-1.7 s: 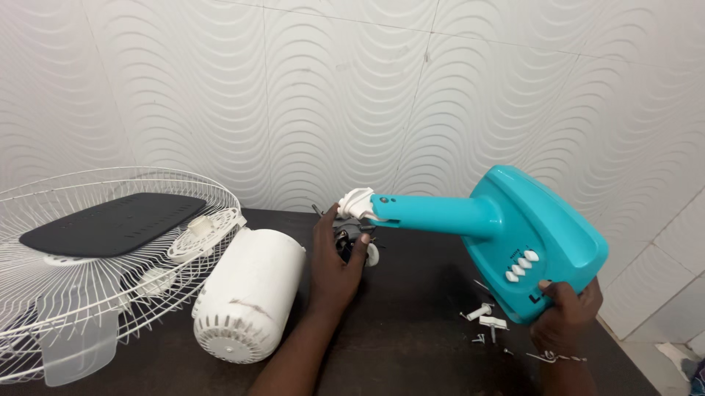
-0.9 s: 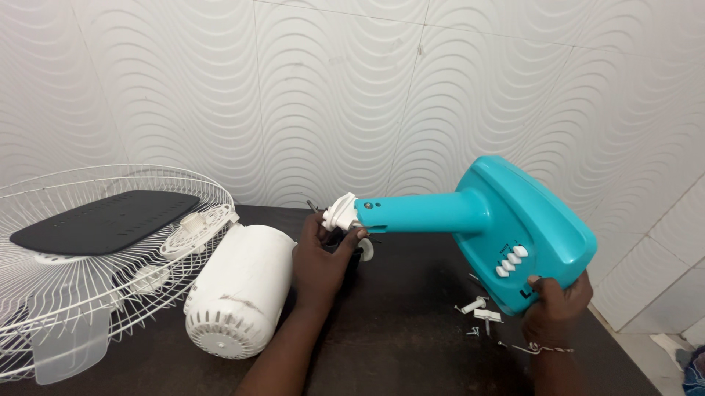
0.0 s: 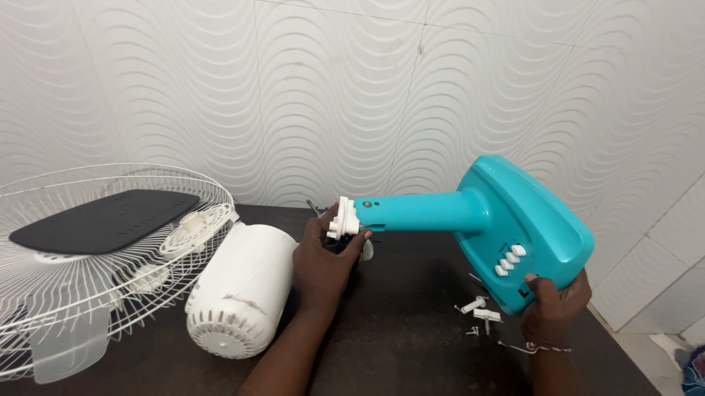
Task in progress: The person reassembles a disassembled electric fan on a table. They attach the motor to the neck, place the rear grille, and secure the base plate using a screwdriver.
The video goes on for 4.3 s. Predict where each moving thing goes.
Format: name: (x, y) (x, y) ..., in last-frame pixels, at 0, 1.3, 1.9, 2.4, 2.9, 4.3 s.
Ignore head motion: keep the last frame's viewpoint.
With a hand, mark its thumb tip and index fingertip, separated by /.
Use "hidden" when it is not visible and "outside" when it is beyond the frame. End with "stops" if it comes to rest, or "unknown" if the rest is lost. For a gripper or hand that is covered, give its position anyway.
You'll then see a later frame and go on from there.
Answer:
teal fan base with neck: (487, 219) (479, 205) (478, 217) (474, 217) (477, 220) (473, 211)
white wing knob bolt: (487, 317) (487, 317) (487, 317) (487, 317) hidden (406, 195)
left hand: (369, 235)/(336, 211) (383, 259)/(355, 217) (385, 263)/(362, 240) (384, 261)/(363, 239) (385, 261)/(363, 242) (381, 262)/(358, 249)
right hand: (536, 278)/(546, 254) (522, 250)/(558, 231) (526, 253)/(560, 236) (554, 275)/(587, 263) (478, 308)/(496, 306) (408, 201)/(405, 180)

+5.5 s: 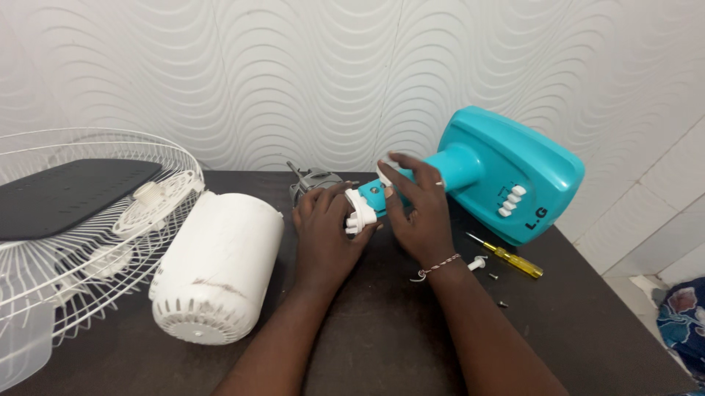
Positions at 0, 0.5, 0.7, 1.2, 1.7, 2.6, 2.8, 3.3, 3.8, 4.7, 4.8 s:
right hand: (388, 191)/(381, 164) (374, 193)/(381, 167) (377, 191)/(387, 163) (382, 196)/(380, 177) (374, 197)/(396, 159) (386, 194)/(377, 175) (380, 199)/(378, 169) (385, 193)/(396, 162) (381, 191)/(384, 174) (387, 192)/(373, 164) (386, 193)/(371, 169)

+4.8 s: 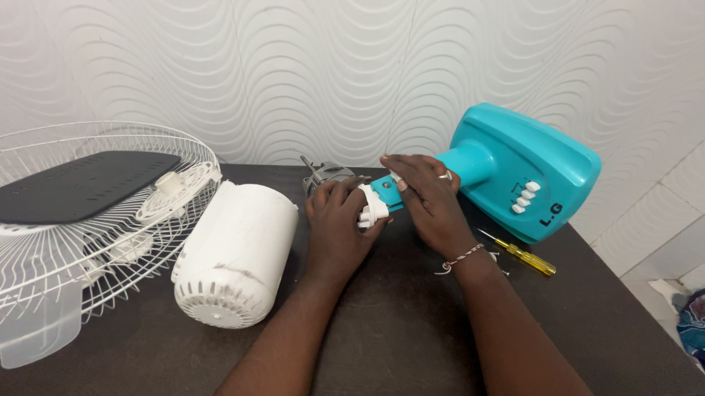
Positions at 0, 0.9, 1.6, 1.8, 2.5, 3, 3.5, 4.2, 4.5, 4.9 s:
left hand: (385, 221)/(370, 192) (389, 224)/(372, 199) (390, 225)/(375, 196) (389, 225)/(371, 202) (387, 222)/(369, 209) (388, 223)/(370, 211) (385, 223)/(373, 204) (385, 224)/(370, 211) (385, 226)/(371, 208) (385, 226)/(372, 200)
right hand: (398, 184)/(383, 161) (392, 182)/(395, 160) (404, 188)/(387, 161) (400, 189)/(386, 165) (396, 183)/(403, 162) (404, 189)/(395, 170) (389, 185)/(407, 171) (390, 182)/(403, 163) (388, 183)/(391, 166) (399, 190)/(389, 172)

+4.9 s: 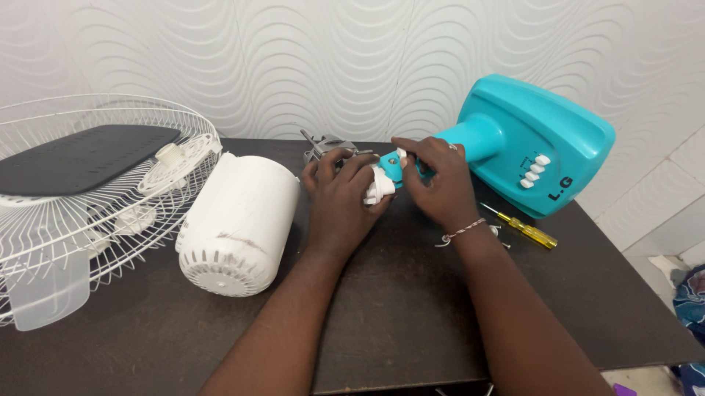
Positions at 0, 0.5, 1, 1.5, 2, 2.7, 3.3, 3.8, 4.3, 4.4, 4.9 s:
white wing knob bolt: (402, 155) (403, 149) (400, 151) (403, 151) (401, 140) (406, 150) (405, 150) (404, 151) (408, 144) (407, 145) (404, 150)
right hand: (403, 162)/(393, 143) (393, 158)/(397, 140) (391, 138)/(391, 131) (392, 164)/(397, 140) (392, 145)/(392, 134) (391, 161)/(418, 151) (391, 137)/(418, 159) (402, 152)/(409, 138) (398, 150)/(404, 135) (397, 150)/(399, 134) (403, 169)/(401, 141)

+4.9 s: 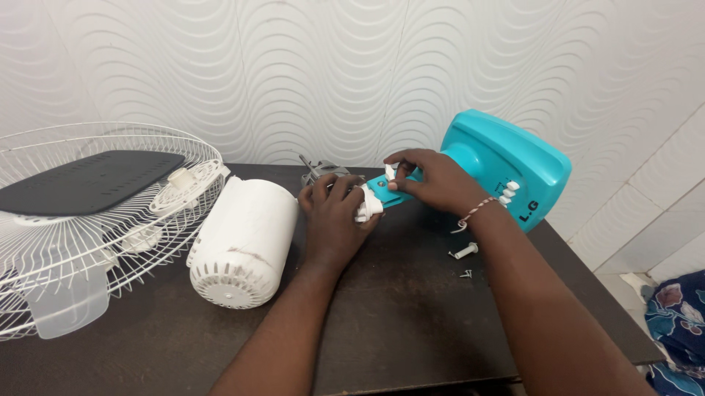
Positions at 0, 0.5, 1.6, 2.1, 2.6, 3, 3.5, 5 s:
teal fan base with neck: (476, 164) (474, 165) (477, 166) (476, 165) (478, 164) (478, 167) (481, 163) (487, 155)
white wing knob bolt: (390, 172) (390, 171) (387, 174) (394, 175) (394, 175) (394, 175) (399, 180) (409, 180)
grey metal fan motor: (325, 175) (325, 175) (325, 175) (325, 175) (325, 175) (325, 175) (325, 175) (336, 186)
left hand: (377, 216)/(364, 193) (376, 216)/(363, 191) (377, 216)/(364, 193) (378, 217)/(366, 192) (379, 218)/(366, 193) (380, 223)/(367, 200) (378, 216)/(361, 199) (353, 198)/(317, 157)
right hand: (390, 188)/(387, 164) (371, 175)/(407, 172) (392, 168)/(400, 155) (417, 187)/(419, 174) (421, 186)/(424, 180) (423, 178)/(407, 189) (413, 177)/(406, 183) (424, 175)/(415, 176)

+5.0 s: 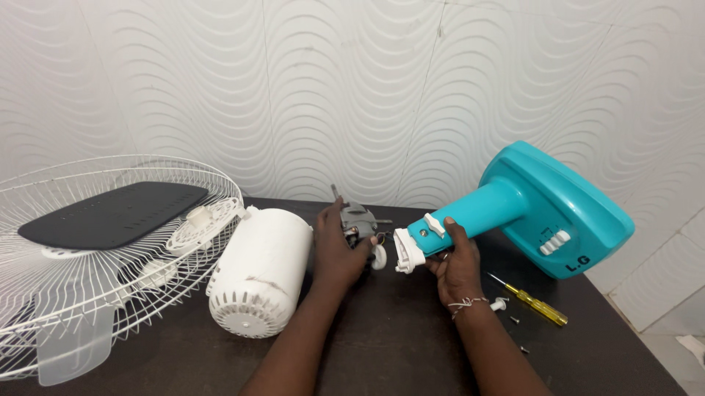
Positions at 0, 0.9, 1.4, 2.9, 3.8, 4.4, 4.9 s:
white wing knob bolt: (434, 225) (440, 224) (446, 224) (468, 218) (473, 219) (468, 226) (469, 224)
grey metal fan motor: (357, 227) (357, 229) (363, 230) (400, 222) (399, 238) (398, 241) (393, 244)
left hand: (374, 240)/(339, 196) (370, 241)/(330, 199) (373, 239)/(339, 198) (397, 259)/(418, 221) (399, 272)/(422, 262) (388, 265)/(409, 251) (385, 270)/(387, 228)
right hand: (450, 220)/(441, 219) (455, 220)/(446, 219) (461, 219)/(451, 216) (485, 213)/(464, 210) (490, 217)/(452, 215) (483, 218)/(449, 217) (483, 219)/(449, 216)

